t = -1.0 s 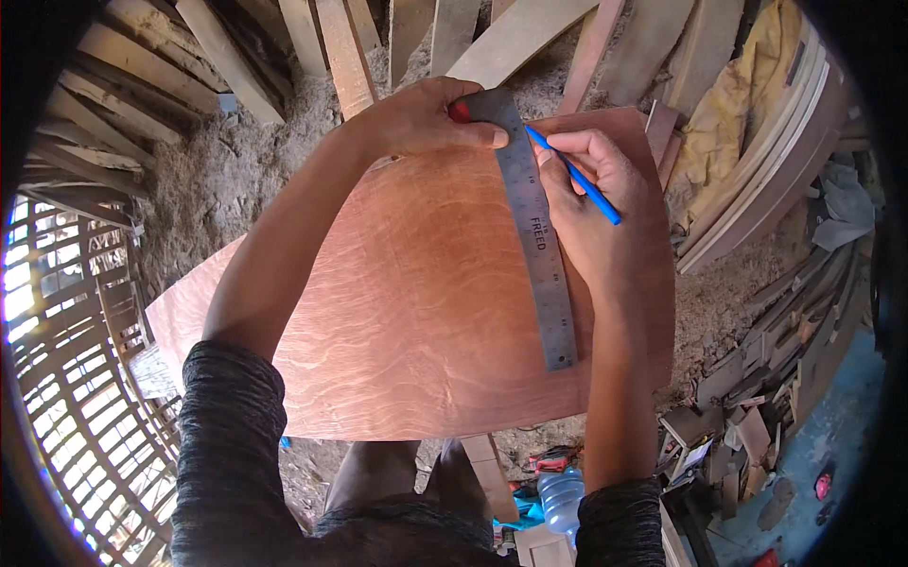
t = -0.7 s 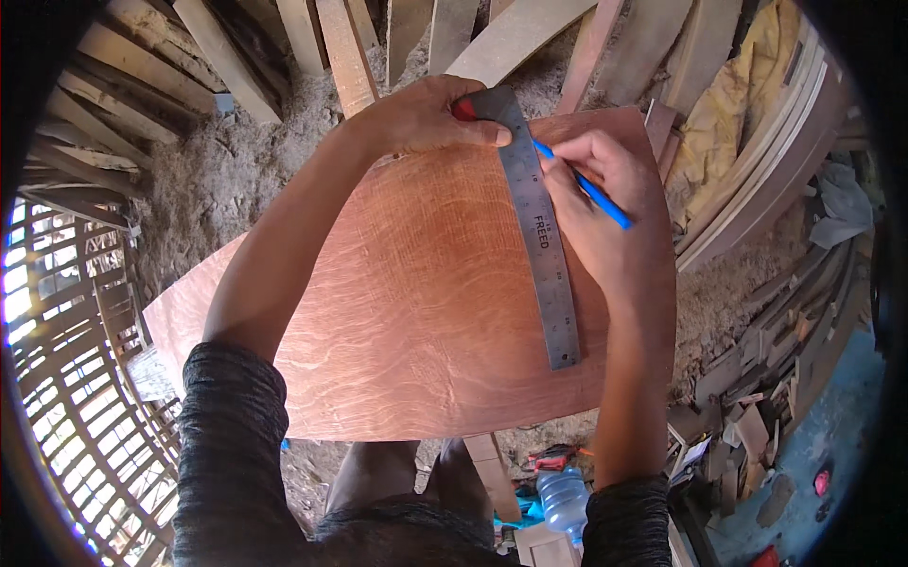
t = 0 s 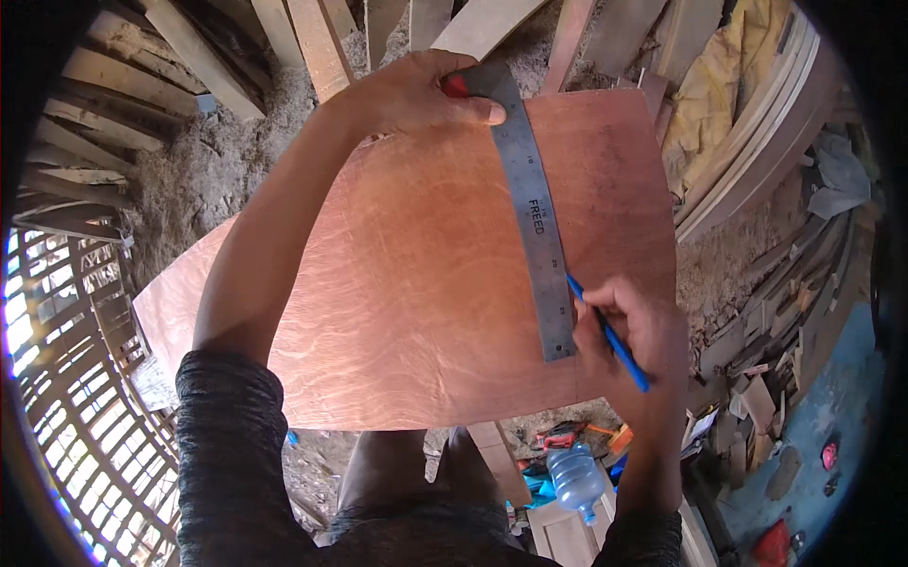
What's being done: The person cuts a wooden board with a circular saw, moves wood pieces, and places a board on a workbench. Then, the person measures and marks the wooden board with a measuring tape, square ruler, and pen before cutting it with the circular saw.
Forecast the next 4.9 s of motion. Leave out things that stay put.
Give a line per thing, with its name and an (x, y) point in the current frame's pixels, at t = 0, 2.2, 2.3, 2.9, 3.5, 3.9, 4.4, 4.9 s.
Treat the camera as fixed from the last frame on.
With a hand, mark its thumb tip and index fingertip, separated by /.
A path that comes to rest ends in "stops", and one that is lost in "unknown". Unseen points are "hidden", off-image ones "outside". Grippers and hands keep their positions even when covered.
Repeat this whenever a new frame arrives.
steel square ruler with red handle: (532, 206) (293, 505) (294, 515) outside (619, 554) (697, 472) (691, 425) (704, 426)
blue pen: (609, 333) hidden hidden outside outside (670, 489) (671, 444) (701, 431)
left hand: (502, 123)/(482, 85) (316, 559)/(334, 559) (318, 565)/(336, 563) outside outside (567, 471)/(559, 447) (603, 459)/(594, 446) (596, 471)/(585, 459)
right hand: (586, 309)/(595, 309) (590, 491)/(583, 484) (592, 497)/(585, 488) outside outside (677, 486)/(678, 485) (676, 440)/(677, 441) (694, 438)/(700, 431)

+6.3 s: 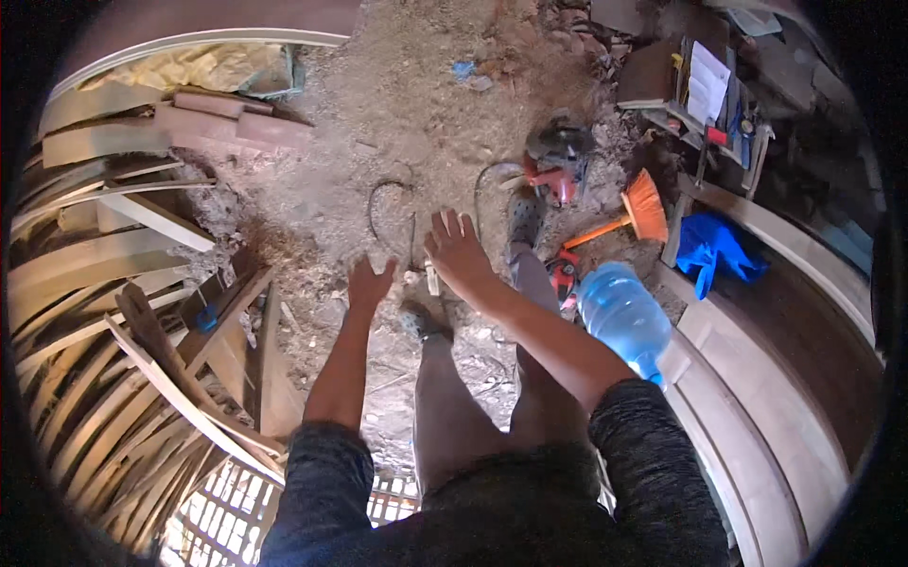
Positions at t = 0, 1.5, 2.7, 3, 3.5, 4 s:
red circular saw: (558, 159) (585, 235) (246, 530) (196, 483) (179, 448) (189, 441)
left hand: (391, 262)/(365, 256) (483, 473)/(486, 467) (291, 458)/(287, 450) (211, 409)/(202, 412) (207, 398)/(197, 400) (205, 399)/(195, 402)
right hand: (434, 259)/(427, 233) (556, 247)/(561, 199) (268, 531)/(261, 516) (214, 487)/(207, 473) (196, 455)/(189, 442) (201, 450)/(194, 439)

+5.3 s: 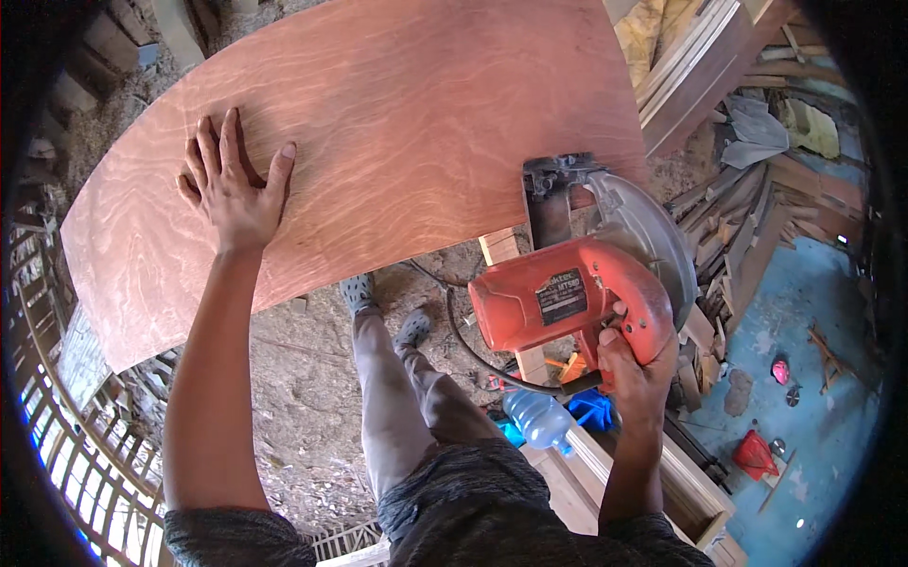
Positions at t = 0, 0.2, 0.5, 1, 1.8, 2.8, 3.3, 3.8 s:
red circular saw: (585, 276) (586, 276) (586, 275) (585, 274) (584, 261) (583, 239) (581, 223) (580, 199)
right hand: (606, 331)/(618, 304) (607, 333)/(619, 305) (608, 332)/(619, 305) (608, 329)/(620, 302) (606, 318)/(619, 296) (611, 299)/(622, 278) (613, 284)/(621, 258) (609, 258)/(620, 233)

